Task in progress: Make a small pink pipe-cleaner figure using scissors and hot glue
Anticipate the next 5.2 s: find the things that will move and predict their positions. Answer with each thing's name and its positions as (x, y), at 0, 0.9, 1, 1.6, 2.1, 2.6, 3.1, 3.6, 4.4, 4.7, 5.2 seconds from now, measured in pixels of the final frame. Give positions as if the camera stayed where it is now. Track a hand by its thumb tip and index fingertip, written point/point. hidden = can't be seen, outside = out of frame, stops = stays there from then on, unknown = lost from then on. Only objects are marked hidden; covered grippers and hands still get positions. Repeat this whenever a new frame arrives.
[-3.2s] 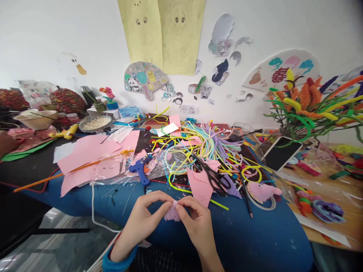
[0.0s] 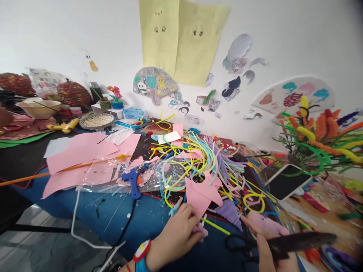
small pink pipe-cleaner figure: (200, 230) (201, 233) (200, 234) (200, 234) (200, 235) (205, 237) (203, 239) (197, 232) (191, 251) (178, 248) (168, 227)
black scissors: (269, 246) (256, 250) (240, 236) (263, 256) (267, 264) (235, 235) (296, 271) (213, 196) stops
left hand: (204, 235)/(202, 232) (198, 241)/(201, 234) (198, 240)/(200, 232) (198, 240)/(198, 235) (197, 238)/(199, 237) (196, 235)/(202, 233) (204, 249)/(204, 240) (195, 240)/(195, 232) (182, 256)/(184, 260) (172, 254)/(171, 252) (165, 225)/(163, 222)
right hand: (250, 234)/(242, 223) (234, 228)/(231, 247) (233, 226)/(231, 245) (234, 226)/(233, 246) (236, 229)/(234, 250) (228, 226)/(225, 244) (274, 242)/(267, 257) (210, 221)/(205, 212) (203, 256)/(201, 255) (188, 235)/(185, 219) (185, 225)/(183, 209)

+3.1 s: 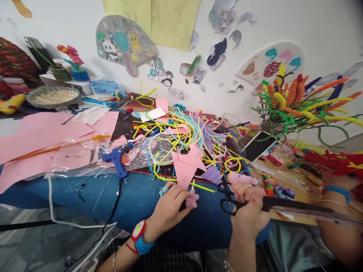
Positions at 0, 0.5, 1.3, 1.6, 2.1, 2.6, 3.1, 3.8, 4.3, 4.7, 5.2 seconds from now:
small pink pipe-cleaner figure: (192, 199) (186, 193) (182, 208) (170, 208) (159, 193) (164, 194) (172, 207) (165, 200) (156, 190) (158, 190) (162, 190)
black scissors: (262, 203) (199, 164) (199, 164) (199, 164) (199, 164) (199, 164) (199, 164) (199, 164) (196, 163) (208, 157) (225, 169)
left hand: (193, 205)/(193, 199) (185, 200)/(184, 193) (174, 213)/(176, 216) (165, 213)/(163, 212) (156, 193)/(154, 190) (160, 186)/(163, 186) (164, 216)/(168, 223) (166, 201)/(166, 201) (155, 194)/(163, 190) (156, 198)/(163, 193) (155, 199)/(164, 194)
right hand: (249, 187)/(243, 199) (197, 182)/(193, 177) (192, 209)/(190, 209) (179, 198)/(175, 186) (175, 191)/(172, 178) (181, 190)/(178, 178) (179, 215)/(178, 213) (191, 197)/(189, 186) (198, 165)/(198, 158) (207, 162)/(211, 157) (213, 167)/(210, 170)

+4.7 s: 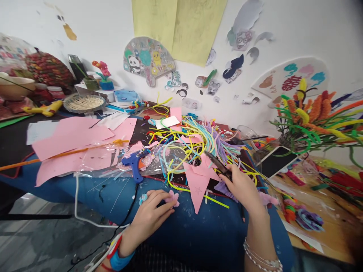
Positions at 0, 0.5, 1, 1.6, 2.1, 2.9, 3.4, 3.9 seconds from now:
small pink pipe-cleaner figure: (173, 199) (176, 199) (178, 200) (178, 200) (179, 197) (179, 198) stops
black scissors: (223, 169) (242, 184) (209, 192) (219, 196) (195, 188) (207, 193) (209, 192) (212, 190)
right hand: (223, 174)/(226, 169) (230, 181)/(225, 183) (203, 190)/(197, 198) (202, 189)/(196, 197) (203, 189)/(198, 201) (199, 186)/(196, 197) (204, 188)/(198, 192) (210, 185)/(204, 195)

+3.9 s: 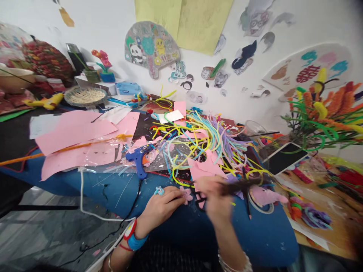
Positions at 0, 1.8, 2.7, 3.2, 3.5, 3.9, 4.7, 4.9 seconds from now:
black scissors: (223, 190) (205, 185) (206, 181) (242, 184) (230, 183) (229, 183) (231, 197) (223, 189)
left hand: (179, 203)/(186, 200) (179, 203)/(187, 201) (179, 201)/(186, 198) (187, 199)/(189, 196) (183, 200)/(187, 201) (183, 197)/(185, 198) (187, 199)/(186, 201) (186, 201)/(188, 193)
right hand: (222, 184)/(213, 194) (211, 183)/(214, 203) (200, 174)/(199, 189) (234, 177)/(221, 190) (222, 178)/(213, 189) (218, 178)/(211, 190) (229, 190)/(220, 204) (215, 181)/(210, 196)

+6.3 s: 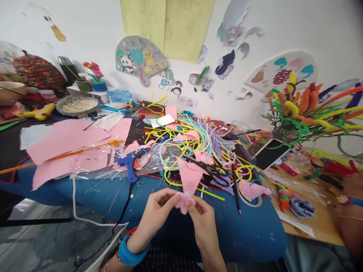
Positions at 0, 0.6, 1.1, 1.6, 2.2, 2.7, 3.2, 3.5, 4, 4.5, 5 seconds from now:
small pink pipe-cleaner figure: (184, 202) (183, 206) (175, 188) (175, 190) (175, 192) (175, 193) (176, 192) (176, 194) (175, 191) stops
black scissors: (209, 168) (209, 168) (205, 167) (219, 162) (203, 184) (197, 179) (206, 179) (207, 186) (195, 175) (195, 175) (208, 178)
left hand: (181, 195)/(181, 201) (182, 201)/(181, 204) (173, 187)/(173, 187) (170, 197)/(173, 194) (171, 199)/(175, 196) (172, 199)/(175, 193) (172, 199)/(172, 196) (171, 198)/(172, 197) stops
right hand: (185, 199)/(183, 208) (188, 200)/(185, 201) (205, 172)/(208, 162) (220, 169)/(225, 167) (190, 186)/(188, 189) (191, 173)/(191, 188) (191, 174)/(193, 189) (193, 176)/(196, 194) (196, 173)/(200, 191) (192, 172)/(195, 191) (191, 170)/(190, 187)

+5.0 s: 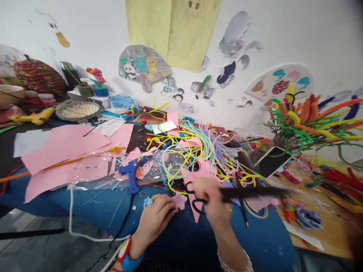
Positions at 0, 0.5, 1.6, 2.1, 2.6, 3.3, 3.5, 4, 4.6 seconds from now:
small pink pipe-cleaner figure: (180, 201) (179, 203) (196, 220) (199, 228) (204, 230) (206, 217) (202, 219) (203, 227) (202, 233)
black scissors: (222, 194) (239, 212) (202, 161) stops
left hand: (175, 208)/(176, 208) (175, 208)/(175, 207) (193, 219)/(192, 217) (202, 225)/(200, 226) (202, 226)/(199, 230) (202, 221)/(199, 210) (194, 215)/(193, 213) (198, 232)/(198, 226) (196, 237)/(199, 226)
right hand: (202, 183)/(199, 201) (221, 194)/(216, 215) (194, 224)/(191, 220) (200, 225)/(199, 216) (211, 222)/(210, 224) (214, 217)/(208, 215) (212, 222)/(208, 225) (211, 230)/(208, 234) (204, 243)/(209, 245)

